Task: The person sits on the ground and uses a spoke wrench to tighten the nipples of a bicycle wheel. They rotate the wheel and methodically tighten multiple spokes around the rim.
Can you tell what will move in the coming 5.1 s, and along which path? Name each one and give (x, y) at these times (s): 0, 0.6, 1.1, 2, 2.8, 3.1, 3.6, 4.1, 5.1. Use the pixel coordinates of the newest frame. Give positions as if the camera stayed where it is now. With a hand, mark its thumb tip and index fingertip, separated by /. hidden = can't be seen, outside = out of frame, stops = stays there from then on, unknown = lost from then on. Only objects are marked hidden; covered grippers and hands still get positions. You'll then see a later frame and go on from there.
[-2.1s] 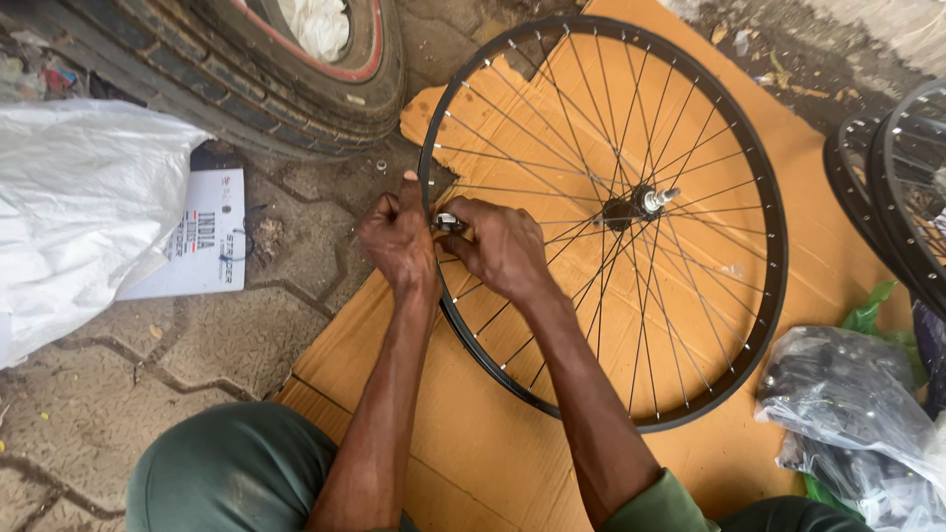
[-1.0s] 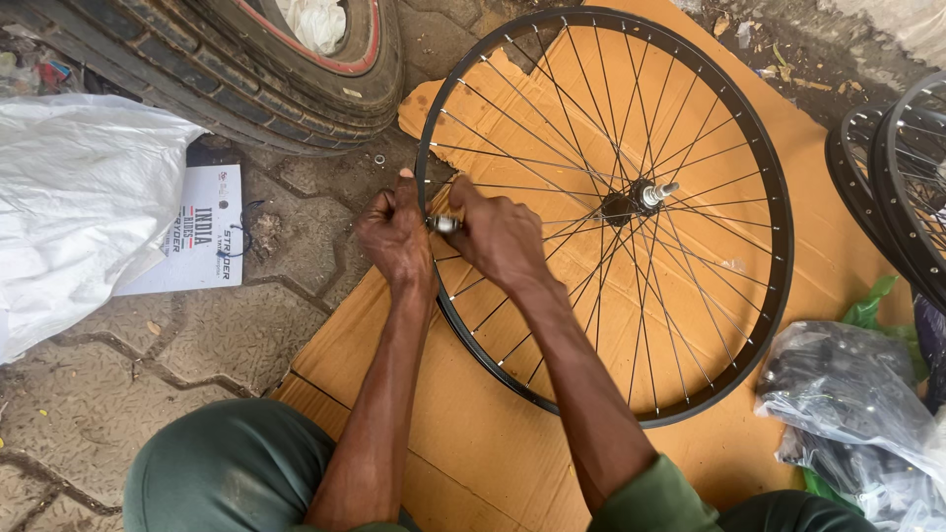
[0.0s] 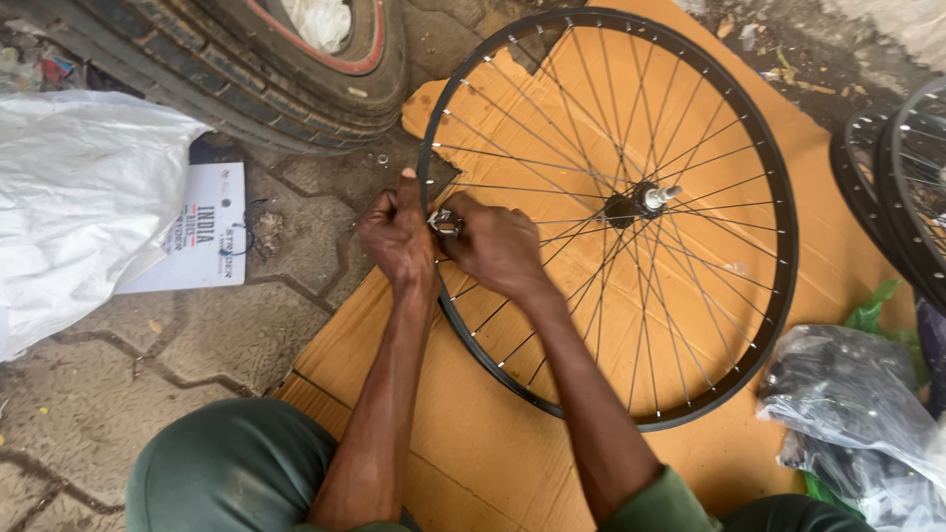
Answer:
round silver spoke wrench: (446, 222) (447, 221) (445, 221) (457, 181) (451, 188) stops
left hand: (404, 170)/(412, 224) (406, 171)/(411, 228) (407, 169)/(413, 225) (419, 164)/(430, 174) (417, 167)/(432, 178) (419, 172)/(435, 182) (414, 170)/(428, 178) (388, 166)/(428, 183) (407, 180)/(417, 202)
right hand: (444, 243)/(450, 219) (449, 241)/(452, 230) (451, 222)/(458, 227) (452, 197)/(451, 170) (464, 207)/(465, 191) (441, 192)/(459, 174) (453, 213)/(460, 191) (450, 217)/(452, 190) (444, 208)/(469, 183)

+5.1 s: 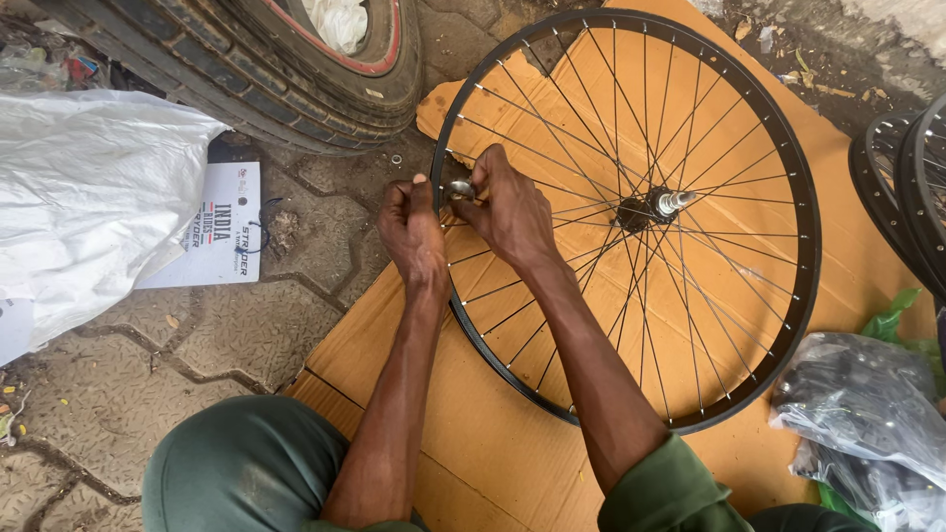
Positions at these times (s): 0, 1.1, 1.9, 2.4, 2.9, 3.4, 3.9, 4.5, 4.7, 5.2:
round silver spoke wrench: (460, 189) (456, 191) (455, 219) stops
left hand: (420, 181)/(429, 203) (423, 190)/(430, 189) stops
right hand: (457, 209)/(481, 184) (452, 214)/(465, 197) (447, 243)/(455, 223) (462, 237)/(472, 204) (469, 243)/(473, 216) (444, 253)/(454, 215) (458, 238)/(470, 206) (469, 236)/(474, 214) (450, 237)/(461, 220) (455, 242)/(464, 204)

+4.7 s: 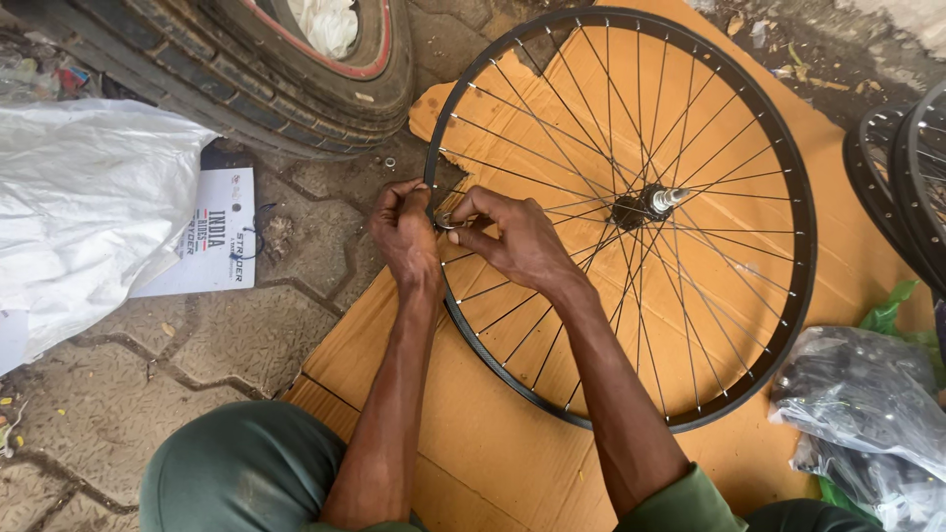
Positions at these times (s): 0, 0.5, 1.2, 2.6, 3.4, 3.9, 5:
round silver spoke wrench: (449, 223) (452, 223) (467, 221) (454, 204) (450, 192) (451, 192) (450, 229)
left hand: (421, 192)/(429, 187) (421, 192)/(428, 186) (421, 193)/(428, 188) (429, 170)/(433, 155) (419, 182)/(426, 193) (421, 181)/(430, 193) (403, 177)/(433, 201)
right hand: (446, 239)/(457, 222) (451, 243)/(460, 205) (458, 245)/(469, 226) (451, 228)/(460, 208) (439, 225)/(448, 191) (450, 210)/(465, 181) (459, 239)/(468, 223)

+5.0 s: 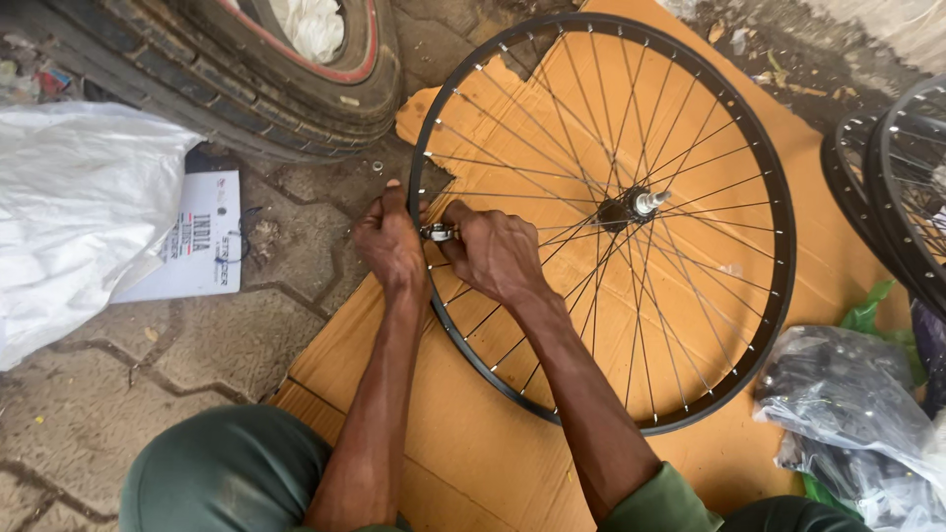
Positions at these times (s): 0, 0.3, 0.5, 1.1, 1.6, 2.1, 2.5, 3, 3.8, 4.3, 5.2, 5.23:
round silver spoke wrench: (438, 232) (440, 231) (443, 233) (443, 230) (442, 230) (441, 231) (440, 233) (439, 234) (442, 264) (438, 192) stops
left hand: (390, 180)/(421, 205) (399, 186)/(422, 215) (397, 183)/(423, 211) (398, 180)/(407, 225) (402, 184)/(416, 224) (401, 186)/(413, 228) (400, 187)/(420, 220) (399, 186)/(421, 218) (398, 174)/(419, 217) (416, 172)/(423, 175) (409, 180)/(424, 186) (410, 180)/(424, 185)
right hand: (447, 242)/(456, 226) (438, 254)/(455, 232) (450, 242)/(463, 214) (436, 254)/(447, 233) (434, 241)/(447, 233) (445, 246)/(464, 220) (431, 257)/(451, 241) (441, 220)/(460, 235) (443, 279)/(428, 254) (442, 221)/(446, 193) (424, 209)/(426, 181) (428, 209)/(434, 180)

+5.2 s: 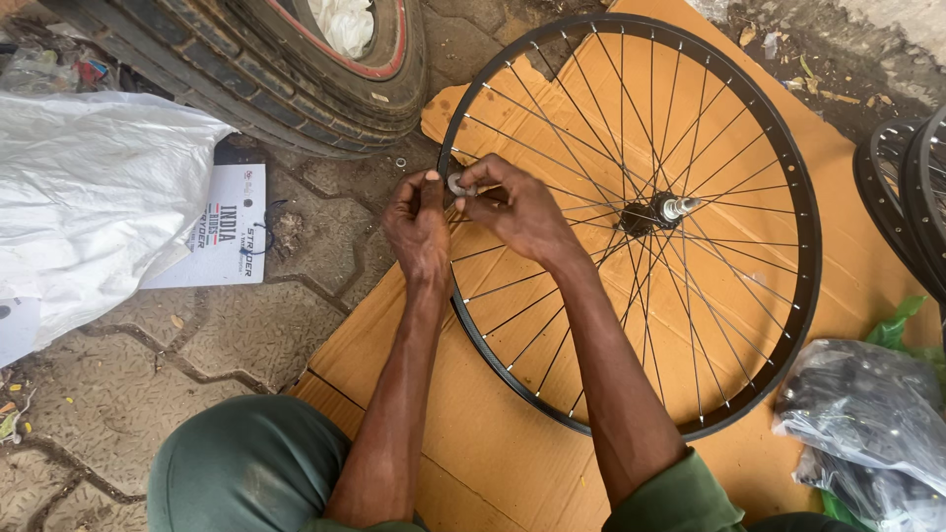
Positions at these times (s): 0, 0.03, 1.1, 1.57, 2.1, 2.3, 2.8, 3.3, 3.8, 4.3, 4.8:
round silver spoke wrench: (461, 185) (461, 186) (461, 190) (460, 189) (463, 221) (463, 221) (459, 214) (458, 220) stops
left hand: (430, 177)/(444, 184) (430, 177)/(444, 182) (430, 179)/(437, 193) (432, 177)/(434, 204) (424, 175)/(429, 224) stops
right hand: (445, 207)/(448, 179) (449, 207)/(456, 178) (454, 213)/(468, 193) (456, 206)/(466, 185) (471, 235)/(466, 217) (470, 229)/(472, 205) (452, 233)/(473, 222) (460, 259)/(470, 223) (462, 252)/(464, 221) (466, 238)/(470, 217) (475, 230)/(471, 208)

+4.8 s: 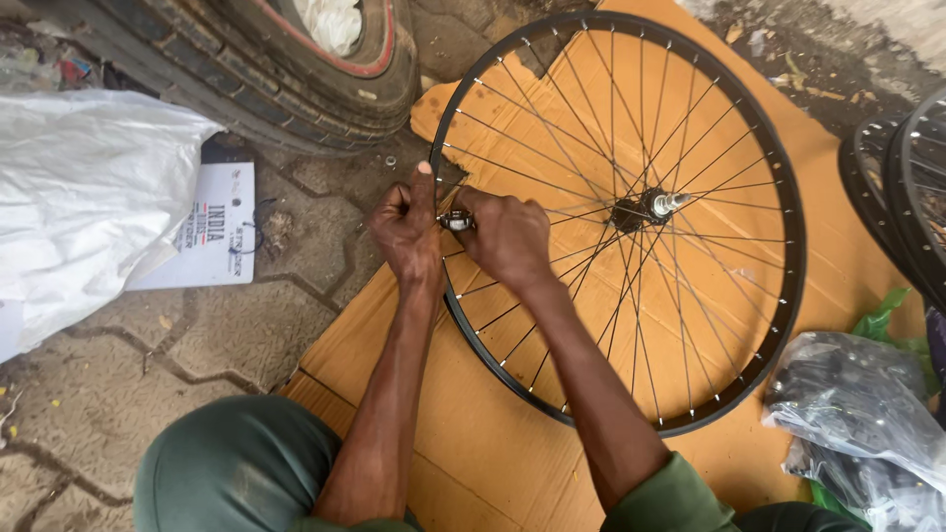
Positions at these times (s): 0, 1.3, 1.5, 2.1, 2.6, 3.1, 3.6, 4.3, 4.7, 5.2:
round silver spoke wrench: (455, 220) (454, 221) (451, 218) (454, 216) (479, 245) (457, 253) stops
right hand: (466, 228)/(463, 206) (450, 237)/(464, 225) (463, 241)/(467, 231) (445, 224)/(466, 222) (480, 266)/(473, 237) (458, 288)/(465, 250) (447, 270)/(451, 241) (443, 277)/(444, 245) (449, 273)/(448, 238) (465, 286)/(470, 254)

